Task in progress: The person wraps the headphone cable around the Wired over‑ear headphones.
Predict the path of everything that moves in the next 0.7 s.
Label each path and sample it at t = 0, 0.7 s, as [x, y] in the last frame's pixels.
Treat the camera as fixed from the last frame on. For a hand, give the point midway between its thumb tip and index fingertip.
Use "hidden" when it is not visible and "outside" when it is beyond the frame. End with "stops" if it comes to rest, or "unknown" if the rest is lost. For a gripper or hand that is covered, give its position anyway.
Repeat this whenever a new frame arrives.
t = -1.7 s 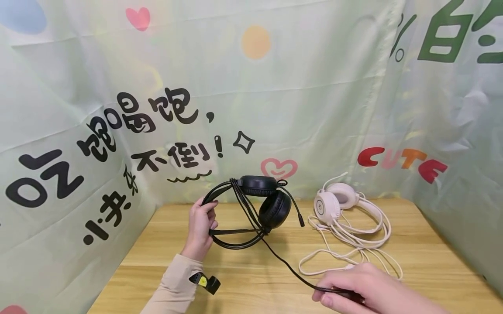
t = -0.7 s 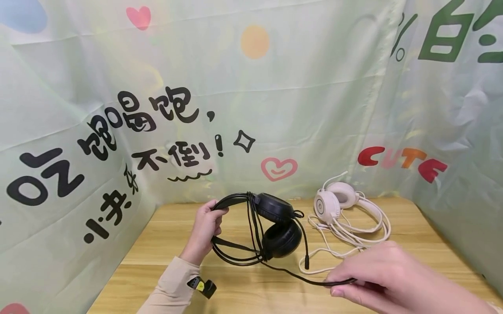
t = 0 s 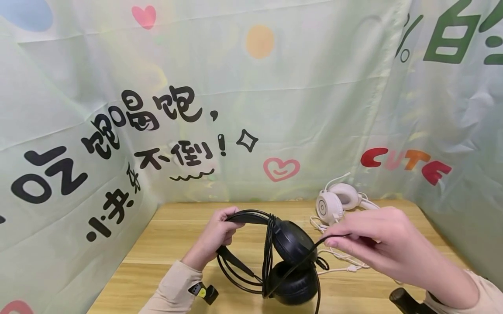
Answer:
black wired over-ear headphones: [272, 256] [284, 269]
left hand: [247, 227] [261, 238]
right hand: [335, 248] [318, 221]

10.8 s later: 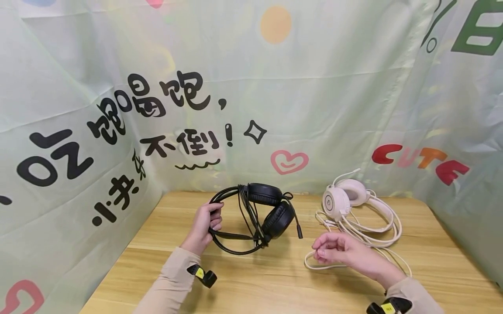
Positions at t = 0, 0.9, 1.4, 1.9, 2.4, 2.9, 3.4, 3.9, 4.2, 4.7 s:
black wired over-ear headphones: [252, 217] [228, 219] [222, 220] [220, 220] [220, 220] [219, 221] [220, 222] stops
left hand: [223, 208] [202, 215] [197, 217] [195, 220] [198, 221] [198, 224] [198, 226] [198, 234] [198, 235] [197, 230]
right hand: [323, 254] [328, 259] [330, 259] [330, 259] [333, 259] [334, 259] [334, 259] [335, 260] [337, 260] [341, 260]

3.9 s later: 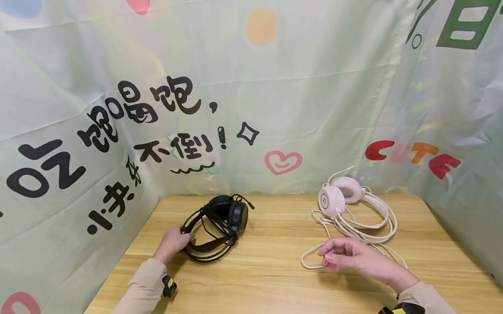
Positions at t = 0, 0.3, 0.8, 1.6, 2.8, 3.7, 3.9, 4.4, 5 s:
left hand: [195, 237] [195, 239] [194, 234] [204, 219] [271, 215] [310, 223] [315, 223] [325, 227] [332, 232]
right hand: [331, 259] [332, 258] [336, 258] [356, 245] [383, 231] [382, 232] [382, 234] [383, 237] [378, 241]

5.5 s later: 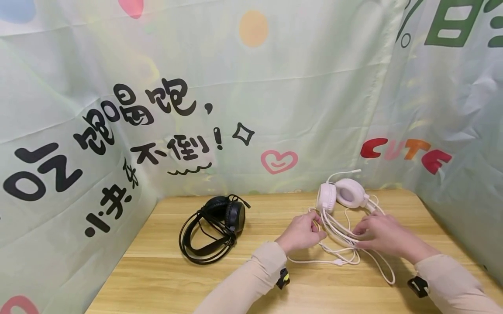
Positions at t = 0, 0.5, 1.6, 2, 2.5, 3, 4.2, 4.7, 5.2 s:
white wired over-ear headphones: [350, 213] [346, 216] [336, 219] [335, 220] [335, 219] [336, 219] [331, 223] [328, 223] [323, 226]
left hand: [329, 233] [325, 236] [311, 232] [312, 234] [312, 229] [318, 227] [317, 227] [312, 224] [306, 224]
right hand: [359, 245] [344, 248] [325, 248] [327, 249] [323, 241] [321, 238] [307, 241] [315, 244] [316, 252]

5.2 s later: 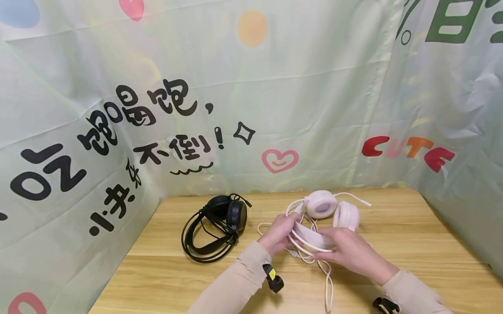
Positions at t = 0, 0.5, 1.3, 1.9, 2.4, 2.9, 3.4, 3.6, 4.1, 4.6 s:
white wired over-ear headphones: [324, 224] [320, 224] [320, 222] [314, 218] [308, 214] [300, 209] [294, 207] [294, 207] [294, 212] [294, 219]
left hand: [307, 222] [306, 222] [301, 220] [295, 210] [288, 202] [276, 197] [270, 194] [269, 194] [267, 197] [266, 201]
right hand: [316, 250] [314, 250] [300, 251] [301, 246] [306, 243] [341, 243] [364, 230] [365, 226] [349, 226] [348, 235]

